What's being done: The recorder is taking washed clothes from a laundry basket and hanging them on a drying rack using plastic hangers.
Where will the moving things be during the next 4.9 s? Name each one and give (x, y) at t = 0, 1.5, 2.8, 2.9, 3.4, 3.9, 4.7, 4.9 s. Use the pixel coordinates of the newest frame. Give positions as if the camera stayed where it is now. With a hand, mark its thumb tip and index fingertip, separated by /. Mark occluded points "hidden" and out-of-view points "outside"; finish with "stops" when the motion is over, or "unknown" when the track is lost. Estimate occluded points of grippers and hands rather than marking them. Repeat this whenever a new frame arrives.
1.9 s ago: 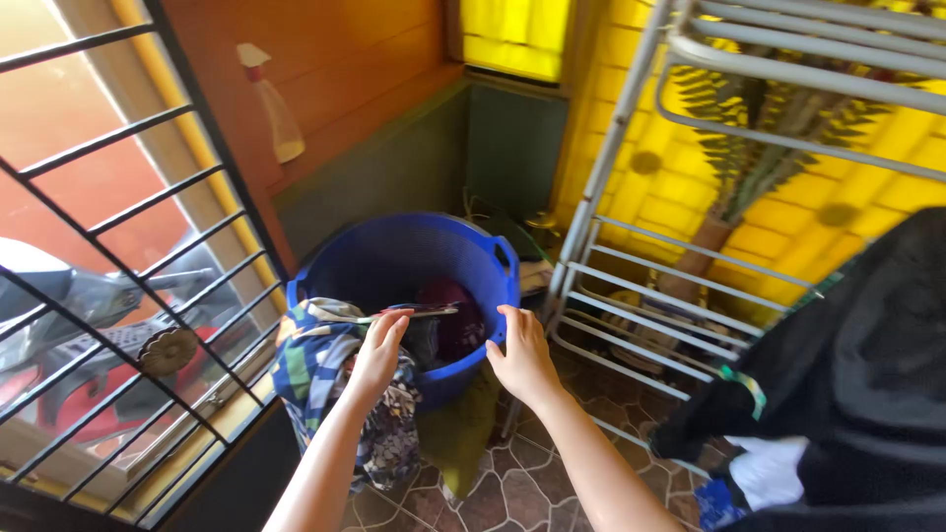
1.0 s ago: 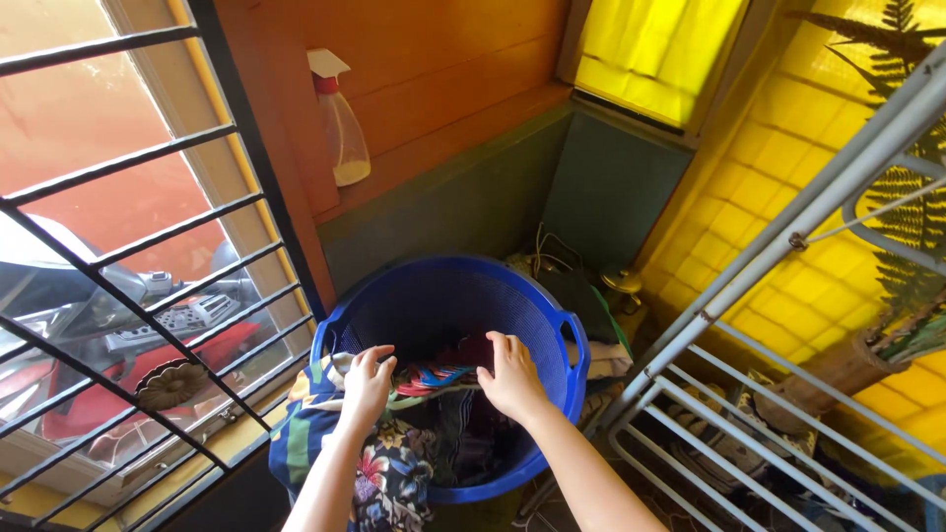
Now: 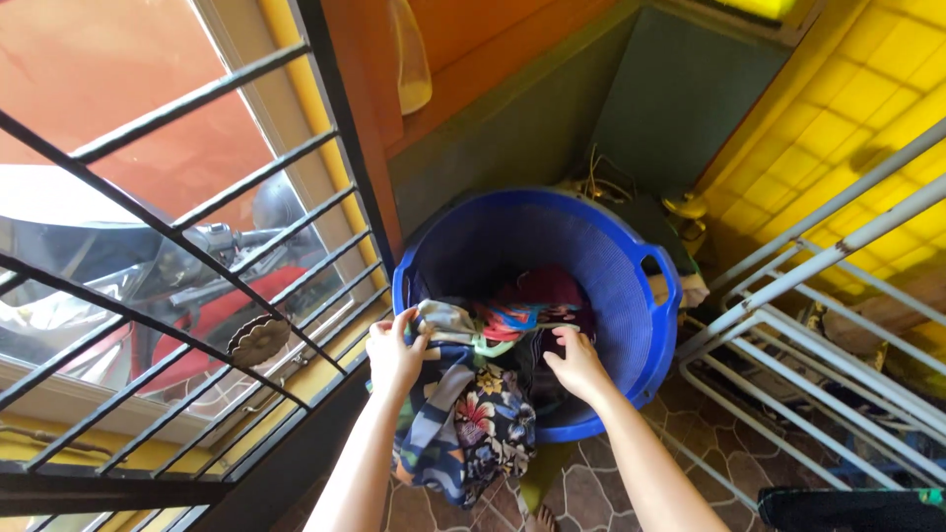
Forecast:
navy shirt with orange and green pattern: (433, 387) (426, 394) (417, 477) (462, 507) outside outside outside outside
left hand: (428, 335)/(413, 311) (387, 300)/(389, 298) (301, 379)/(309, 369) (328, 391)/(331, 371) outside outside outside outside
right hand: (546, 353)/(558, 329) (466, 353)/(461, 315) (485, 389)/(467, 359) (576, 378)/(557, 351) outside outside outside outside

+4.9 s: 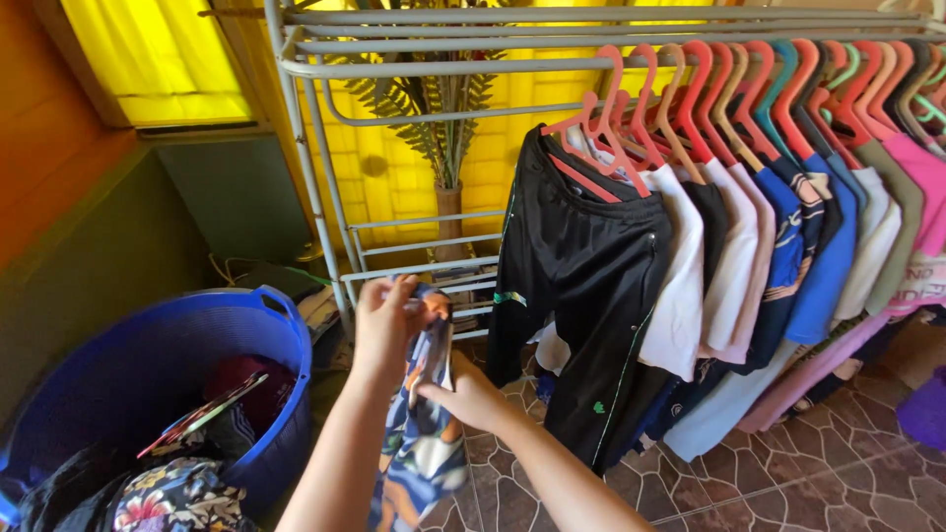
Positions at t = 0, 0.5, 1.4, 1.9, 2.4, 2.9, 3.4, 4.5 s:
navy shirt with orange and green pattern: (420, 421) (428, 366) (419, 382) (371, 418) (303, 481) (328, 375) (354, 355) (481, 428)
teal plastic hanger: (208, 399) (208, 399) (208, 399) (208, 399) (208, 399) (219, 391) (173, 320) (542, 235)
left hand: (407, 279)/(404, 286) (342, 286)/(344, 250) (251, 318)/(262, 311) (230, 418)/(236, 419) (278, 356)/(277, 366) (215, 396)/(207, 404) (121, 341)/(104, 358) (398, 386)/(397, 359)
right hand: (421, 388)/(425, 359) (512, 309)/(506, 302) (530, 278)/(521, 278) (455, 285)/(453, 285) (299, 408)/(280, 392) (342, 320)/(346, 334) (348, 320)/(354, 293) (542, 317)/(530, 328)

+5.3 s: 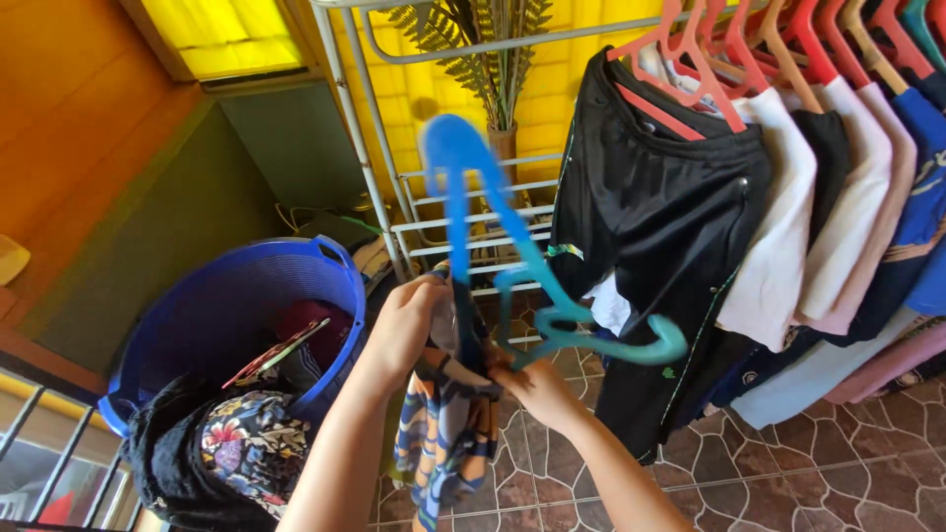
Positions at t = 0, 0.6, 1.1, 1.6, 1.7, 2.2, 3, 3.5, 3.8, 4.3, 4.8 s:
navy shirt with orange and green pattern: (448, 421) (474, 426) (463, 404) (494, 427) (502, 428) (518, 373) (508, 334) (529, 358) (555, 357) (612, 335) (576, 217)
teal plastic hanger: (510, 266) (499, 321) (490, 357) (514, 390) (536, 363) (535, 233) (523, 198) (576, 230) (597, 214) (626, 148) (591, 35)
left hand: (437, 289)/(455, 301) (405, 305)/(423, 306) (360, 309)/(396, 309) (413, 343)/(406, 347) (427, 343)/(425, 349) (502, 248)/(498, 244) (486, 179)/(477, 175) (532, 216)/(517, 212) (466, 240)/(466, 228) (552, 169)/(544, 126) (628, 94)/(576, 55)
right hand: (501, 372)/(489, 354) (518, 390)/(521, 405) (549, 383)/(553, 386) (556, 407)/(559, 403) (552, 384)/(551, 383) (580, 260)/(574, 236) (699, 284)/(702, 279) (643, 281)/(648, 276) (689, 263)/(690, 266) (672, 217)/(674, 223) (631, 124)/(621, 138)

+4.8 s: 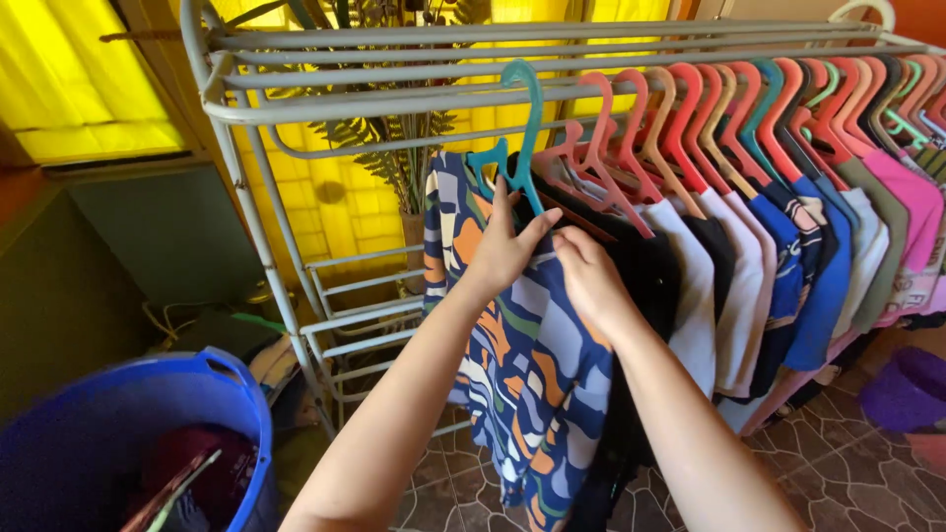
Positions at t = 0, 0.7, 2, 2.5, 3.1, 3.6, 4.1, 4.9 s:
navy shirt with orange and green pattern: (525, 347) (480, 328) (579, 290) stops
teal plastic hanger: (514, 163) (482, 154) (485, 167) stops
black track pants on a pink hanger: (628, 288) (582, 312) (622, 347) (601, 345) (595, 350) (586, 344) stops
white T-shirt on a pink hanger: (690, 296) (685, 276) (646, 334) (646, 334) (628, 345) (627, 341) (615, 335) (614, 321)
black shirt on a peach hanger: (715, 266) (715, 266) (716, 300) (748, 293) (904, 281) (904, 281) (904, 281) (726, 287)
left hand: (553, 213)/(498, 173) (506, 193)/(476, 164) (576, 236)/(543, 203) (533, 251)/(526, 206) (602, 247)/(569, 248) (573, 252)/(556, 222) (545, 244)/(527, 196) (558, 237)/(523, 200)
right hand: (558, 238)/(548, 249) (611, 220)/(607, 196) (664, 212)/(684, 176) (646, 217)/(647, 205) (601, 233)/(601, 226) (602, 240)/(604, 237) (598, 245)/(599, 208) (645, 221)/(663, 191)

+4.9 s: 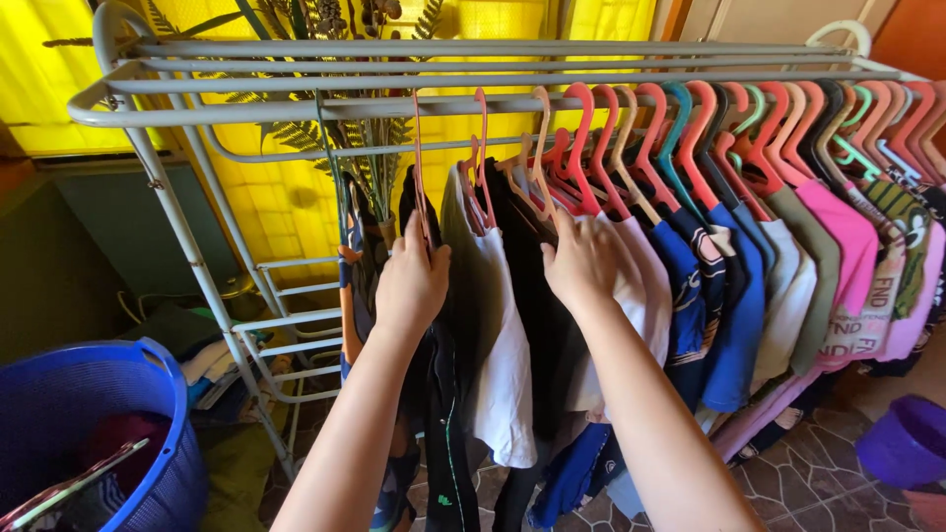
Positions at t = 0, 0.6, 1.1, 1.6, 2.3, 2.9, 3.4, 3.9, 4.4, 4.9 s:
navy shirt with orange and green pattern: (356, 288) (356, 288) (387, 363) (428, 401) (452, 287) stops
teal plastic hanger: (331, 170) (331, 170) (338, 171) (403, 163) (442, 171) stops
bunch of plastic hangers: (77, 482) (77, 482) (77, 482) (77, 482) (77, 482) (77, 482) (77, 454) (88, 464) (110, 463) (119, 465)
black track pants on a pink hanger: (436, 362) (456, 370) (464, 345) (480, 346) (499, 314) stops
white T-shirt on a pink hanger: (498, 340) (516, 354) (542, 380) stops
black shirt on a peach hanger: (544, 310) (581, 282) (581, 282) (581, 282) hidden hidden hidden hidden hidden hidden
left hand: (444, 250)/(413, 210) (472, 253)/(443, 211) (360, 250)/(335, 218) (421, 240)/(403, 213) (221, 360)/(192, 346) outside outside outside outside outside
right hand: (543, 240)/(561, 209) (509, 241)/(507, 202) (450, 251)/(479, 203) (501, 259)/(505, 218) (226, 374)/(217, 335) (109, 461)/(111, 429) (113, 442)/(111, 425) (39, 488)/(34, 482) (80, 500)/(75, 496) outside

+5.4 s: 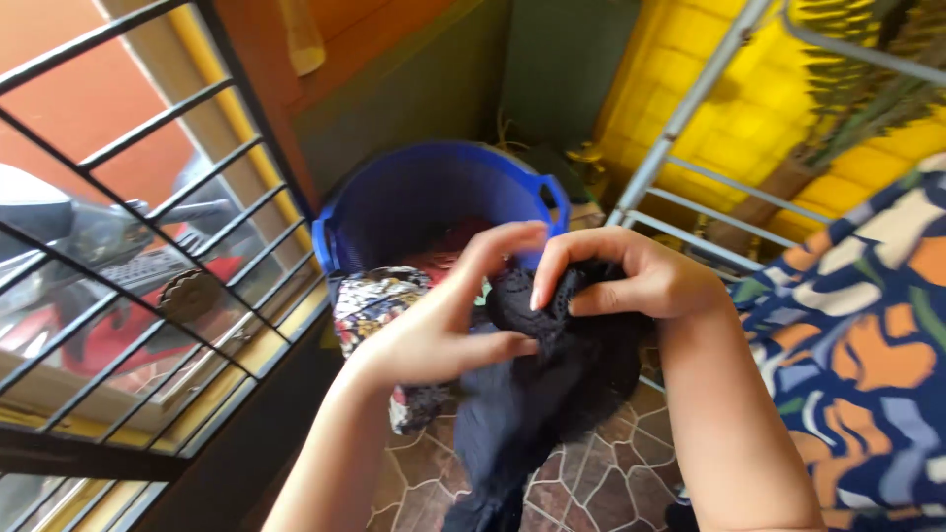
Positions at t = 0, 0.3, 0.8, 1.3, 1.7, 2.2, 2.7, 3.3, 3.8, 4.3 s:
black lace garment: (540, 377) (775, 401) outside outside (924, 468) (769, 406) (570, 351) (460, 326) (481, 334) (588, 442)
pink plastic hanger: hidden hidden hidden hidden hidden hidden (464, 264) (441, 257) (445, 200) (631, 287)
left hand: (528, 351)/(540, 235) (572, 365)/(559, 355) (831, 284)/(820, 276) (750, 290)/(759, 250) (589, 282)/(612, 270) (546, 324)/(560, 300) (482, 304)/(472, 304) (446, 292)/(441, 285) (447, 248)/(454, 258) (542, 317)/(541, 323)
right hand: (579, 311)/(555, 299) (819, 299)/(793, 268) (843, 294)/(834, 273) (831, 305)/(824, 277) (879, 254)/(863, 245) (744, 300)/(725, 293) (595, 289)/(600, 296) (443, 292)/(464, 289) (462, 260)/(468, 259) (611, 279)/(647, 208)

